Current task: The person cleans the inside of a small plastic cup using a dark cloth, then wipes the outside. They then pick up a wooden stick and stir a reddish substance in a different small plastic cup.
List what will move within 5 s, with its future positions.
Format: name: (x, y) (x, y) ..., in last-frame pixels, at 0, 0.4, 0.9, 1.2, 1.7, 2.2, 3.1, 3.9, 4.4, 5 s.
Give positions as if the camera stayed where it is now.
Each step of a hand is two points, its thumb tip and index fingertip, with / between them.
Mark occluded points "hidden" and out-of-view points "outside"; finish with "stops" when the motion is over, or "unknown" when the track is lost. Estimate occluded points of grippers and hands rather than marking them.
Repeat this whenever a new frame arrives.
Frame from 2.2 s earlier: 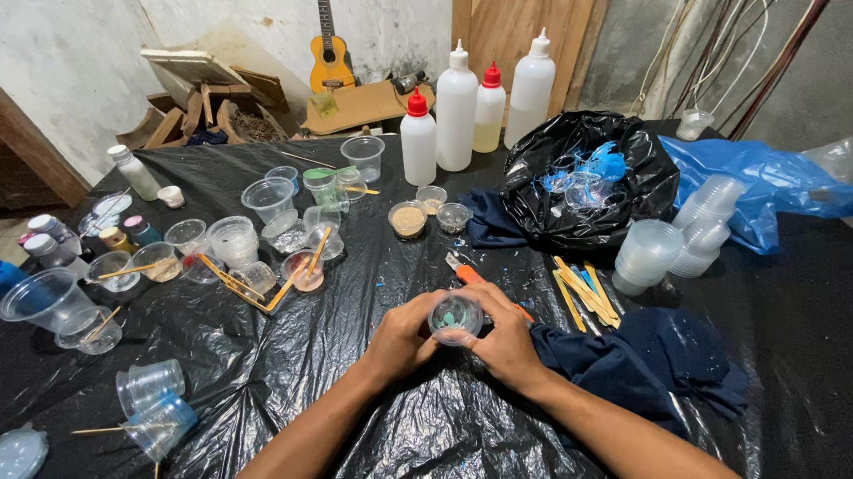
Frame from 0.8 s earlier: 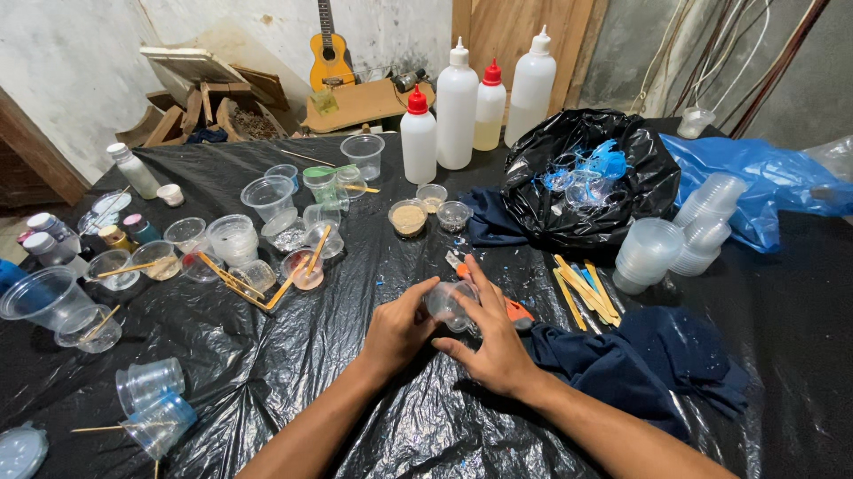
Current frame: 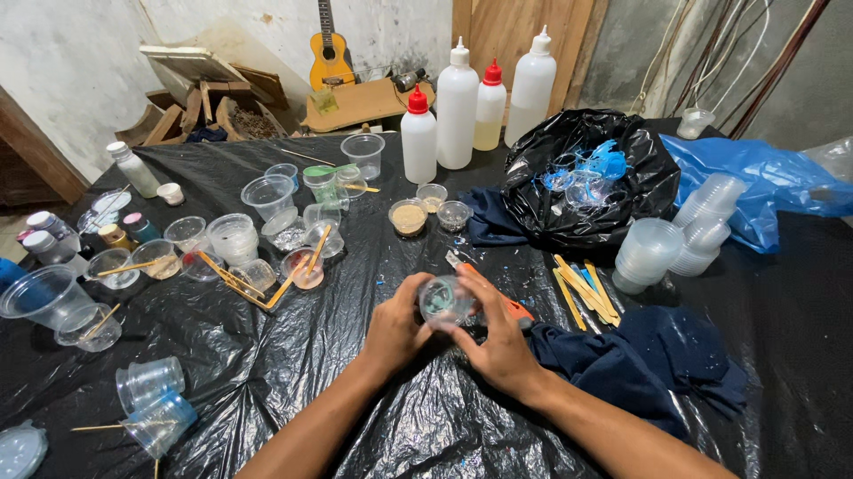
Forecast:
left hand: (443, 320)/(430, 281) (447, 321)/(434, 274) (453, 320)/(441, 283) (446, 317)/(440, 280) (445, 322)/(445, 287) (444, 327)/(450, 286) (455, 328)/(447, 290) (452, 318)/(440, 281) (447, 321)/(444, 297) (437, 315)/(437, 285)
right hand: (445, 328)/(459, 280) (443, 337)/(449, 284) (435, 345)/(444, 292) (436, 340)/(445, 293) (435, 339)/(440, 297) (435, 339)/(443, 312) (438, 338)/(445, 302) (448, 338)/(445, 295) (440, 342)/(445, 295) (425, 345)/(444, 295)

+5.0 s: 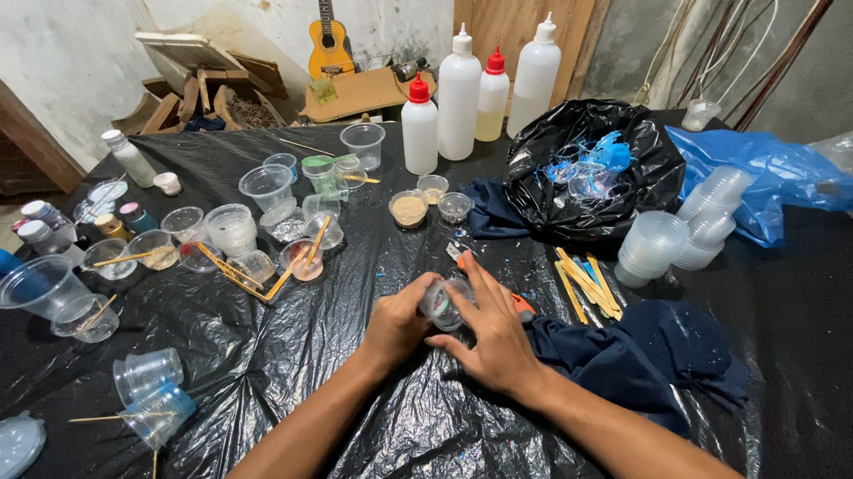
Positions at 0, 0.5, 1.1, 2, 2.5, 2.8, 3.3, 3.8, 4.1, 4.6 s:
small clear plastic cup: (446, 303) (446, 303) (448, 303) (448, 304) (453, 303) (452, 307) (444, 304) (446, 304) (441, 300) (467, 302)
teal resin scrap: (441, 307) (444, 312) (442, 305) (471, 276) (517, 218) (582, 133) hidden hidden hidden hidden
left hand: (437, 308)/(438, 278) (434, 307)/(439, 276) (443, 317)/(444, 261) (457, 321)/(443, 270) (460, 319)/(449, 273) (459, 321)/(447, 283) (458, 314)/(438, 261) (455, 317)/(448, 275) (449, 319)/(438, 267) (452, 330)/(457, 265)
right hand: (426, 339)/(446, 289) (431, 334)/(441, 295) (455, 311)/(445, 303) (480, 271)/(473, 258) (529, 208)/(524, 207) (581, 141)/(588, 124) (466, 224)/(466, 251) (465, 279)/(437, 282) (455, 305)/(446, 265) (442, 325)/(458, 265)

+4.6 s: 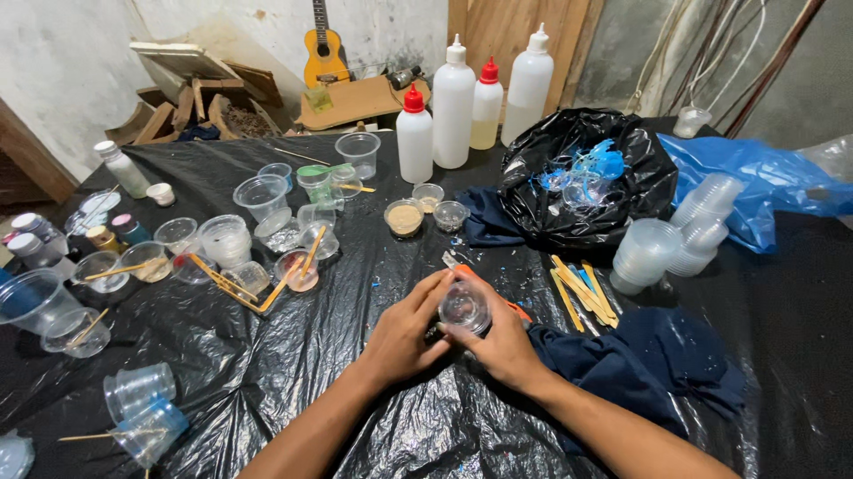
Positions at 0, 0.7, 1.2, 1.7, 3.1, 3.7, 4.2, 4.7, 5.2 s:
left hand: (449, 338)/(453, 273) (466, 347)/(449, 291) (465, 349)/(446, 290) (459, 339)/(454, 301) (464, 344)/(450, 287) (451, 333)/(458, 293) (448, 330)/(448, 282) stops
right hand: (439, 333)/(455, 273) (454, 338)/(461, 265) (447, 333)/(460, 270) (441, 335)/(450, 300) (446, 329)/(459, 279) (444, 335)/(455, 291) (448, 333)/(452, 275) (436, 355)/(447, 277) (449, 325)/(449, 279)

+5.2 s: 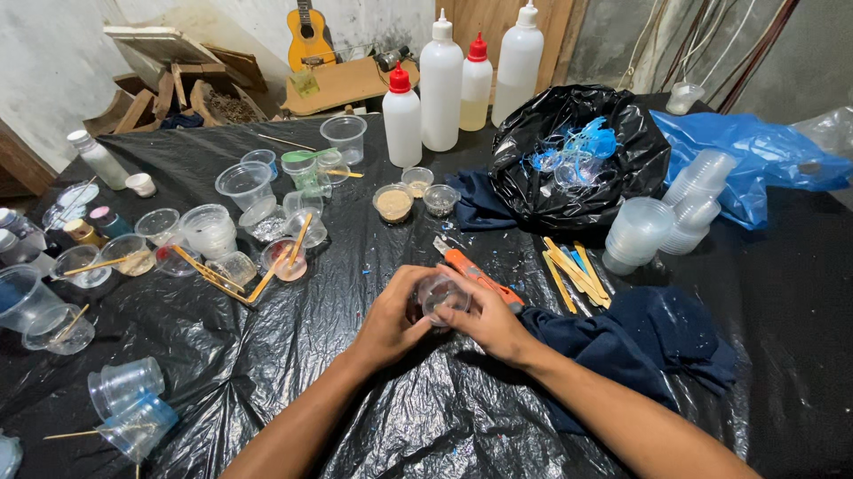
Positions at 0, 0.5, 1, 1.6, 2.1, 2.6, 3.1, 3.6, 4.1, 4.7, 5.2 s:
small clear plastic cup: (444, 299) (448, 300) (590, 143) (578, 118) (450, 269) (427, 291) (415, 286) (430, 297) hidden hidden hidden
dark navy cloth: (592, 358) (592, 358) (592, 358) (592, 358) (592, 358) (592, 358) (560, 366) (564, 335) (360, 343) (396, 314) (425, 339)
left hand: (436, 318)/(439, 272) (443, 315)/(444, 259) (459, 323)/(447, 259) (455, 319)/(454, 279) (455, 321)/(397, 242) (442, 306)/(419, 262) (441, 311)/(411, 259) (445, 317)/(431, 278) (420, 309)/(415, 273) (419, 305)/(420, 279) (418, 297)/(424, 283)
right hand: (440, 311)/(440, 265) (474, 266)/(432, 276) (612, 128)/(628, 122) (582, 99)/(590, 110) (455, 223)/(430, 267) (458, 267)/(443, 250) (555, 414)/(555, 346) (588, 318)/(575, 291) (395, 347)/(399, 302) (389, 369)/(427, 339) (403, 358)/(422, 344)

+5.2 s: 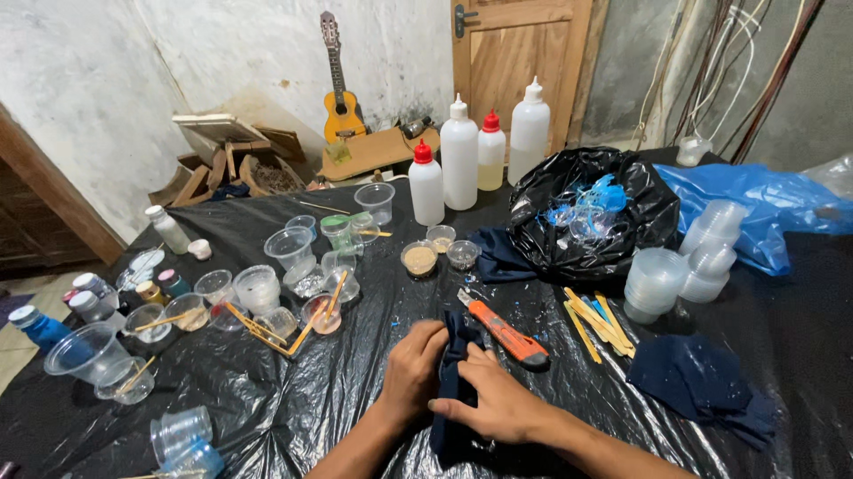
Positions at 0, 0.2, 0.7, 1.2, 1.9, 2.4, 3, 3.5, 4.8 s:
small clear plastic cup: hidden hidden hidden (442, 345) (449, 365) hidden hidden (459, 342) (447, 348)
dark navy cloth: (452, 377) (451, 362) (458, 349) (492, 320) (473, 359) (470, 356) (476, 359) (472, 380) (462, 388)
left hand: (446, 346)/(451, 332) (450, 350)/(450, 323) (446, 350)/(451, 328) (469, 359)/(439, 319) (468, 365)/(450, 319) (448, 350)/(436, 309) (447, 346)/(455, 332) (443, 357)/(451, 313) (441, 346)/(445, 325)
right hand: (433, 404)/(450, 392) (433, 438)/(447, 388) (462, 404)/(461, 389) (502, 342)/(505, 320) (469, 362)/(460, 332) (474, 412)/(435, 373) (431, 416)/(440, 373) (456, 393)/(468, 343) (453, 373)/(447, 360)

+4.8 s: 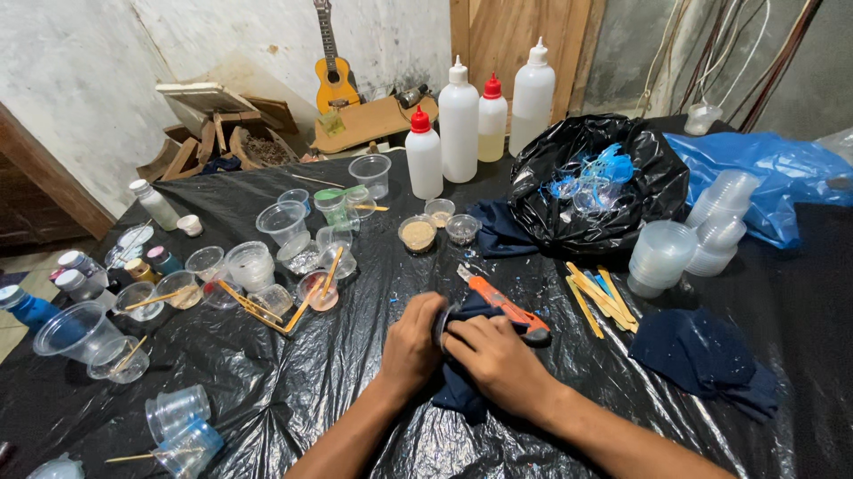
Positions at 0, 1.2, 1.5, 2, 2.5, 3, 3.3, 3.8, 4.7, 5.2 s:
small clear plastic cup: (445, 327) (462, 343) (466, 347) (449, 328) (444, 325) (440, 324) (447, 329) (453, 329) (457, 319) (445, 327)
dark navy cloth: (461, 371) (455, 387) (457, 388) (486, 367) (450, 378) (447, 395) stops
left hand: (439, 325)/(443, 305) (466, 342)/(473, 319) (469, 347)/(479, 321) (468, 337)/(446, 305) (448, 333)/(435, 301) (436, 325)/(439, 299) (445, 324)/(450, 301) (448, 323)/(455, 308) (444, 326)/(449, 295) (437, 326)/(433, 288)
right hand: (452, 353)/(445, 340) (472, 344)/(472, 343) (471, 352)/(478, 347) (502, 338)/(511, 306) (455, 367)/(463, 326) (436, 385)/(437, 336) (440, 383)/(443, 344) (455, 360)/(455, 362) (473, 353)/(446, 334) (461, 355)/(439, 345)

